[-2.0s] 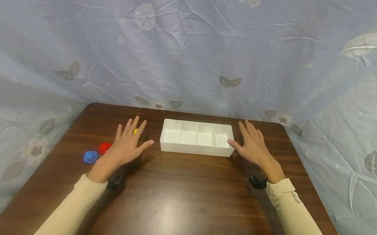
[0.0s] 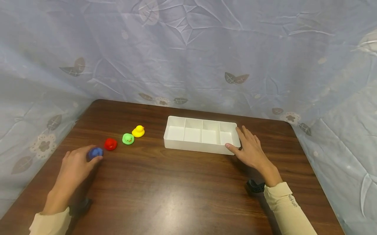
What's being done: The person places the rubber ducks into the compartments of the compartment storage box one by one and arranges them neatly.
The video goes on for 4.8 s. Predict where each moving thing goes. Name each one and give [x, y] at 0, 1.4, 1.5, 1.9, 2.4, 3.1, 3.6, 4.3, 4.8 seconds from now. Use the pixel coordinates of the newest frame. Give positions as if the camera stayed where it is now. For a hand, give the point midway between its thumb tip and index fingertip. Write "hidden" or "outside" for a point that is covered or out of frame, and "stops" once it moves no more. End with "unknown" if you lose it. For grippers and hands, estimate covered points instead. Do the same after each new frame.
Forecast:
blue rubber duck: [97, 153] [98, 150] [99, 150] [105, 146] [112, 139] [133, 134] [140, 132] [153, 130] [164, 129]
left hand: [100, 151] [99, 149] [99, 148] [106, 146] [113, 139] [134, 134] [141, 132] [153, 131] [164, 130]

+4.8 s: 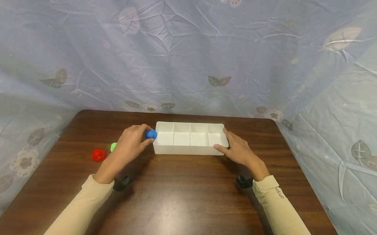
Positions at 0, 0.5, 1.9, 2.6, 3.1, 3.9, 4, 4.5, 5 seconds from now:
blue rubber duck: [151, 134] [163, 131] [198, 136] [209, 135] [215, 134] [216, 134] [217, 135] [218, 135] [216, 141]
left hand: [152, 135] [164, 132] [199, 136] [210, 135] [215, 134] stops

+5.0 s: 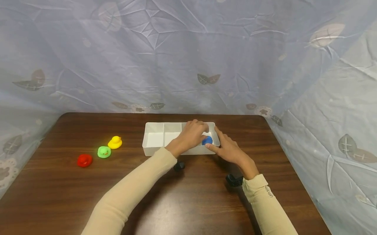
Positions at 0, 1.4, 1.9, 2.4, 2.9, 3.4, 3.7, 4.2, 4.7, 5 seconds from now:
left hand: [207, 134] [208, 137] [208, 137] [208, 133] [192, 131] [179, 131] [168, 128] [146, 128] [125, 130] [114, 133]

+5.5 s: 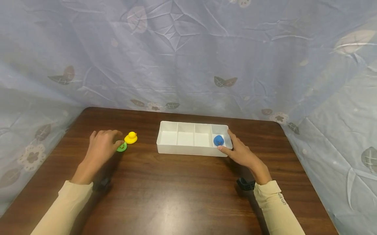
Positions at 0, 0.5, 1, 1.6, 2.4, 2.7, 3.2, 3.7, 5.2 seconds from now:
green rubber duck: [121, 147] [121, 147] [121, 145] [118, 142] [125, 135] [130, 132] [141, 129] [151, 127] [189, 130]
left hand: [123, 138] [123, 143] [123, 144] [120, 141] [127, 135] [131, 133] [142, 129] [152, 126] [191, 130]

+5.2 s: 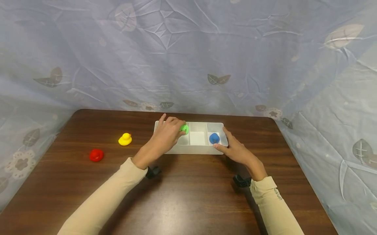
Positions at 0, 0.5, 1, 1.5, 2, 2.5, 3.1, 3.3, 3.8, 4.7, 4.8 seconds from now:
green rubber duck: [184, 129] [193, 129] [198, 129] [200, 131] [200, 132] [199, 142] [200, 141] [200, 141] [197, 140] stops
left hand: [185, 129] [194, 128] [199, 129] [199, 132] [200, 135] [200, 132] [200, 142] [199, 142] [197, 138] [193, 129] [190, 128]

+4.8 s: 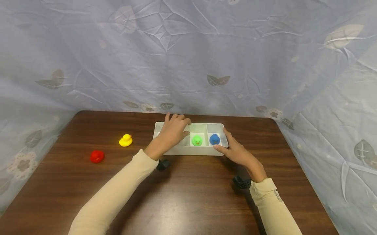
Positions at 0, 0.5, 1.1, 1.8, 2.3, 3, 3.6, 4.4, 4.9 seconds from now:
left hand: [190, 129] [176, 127] [159, 127] [140, 129] [127, 133] stops

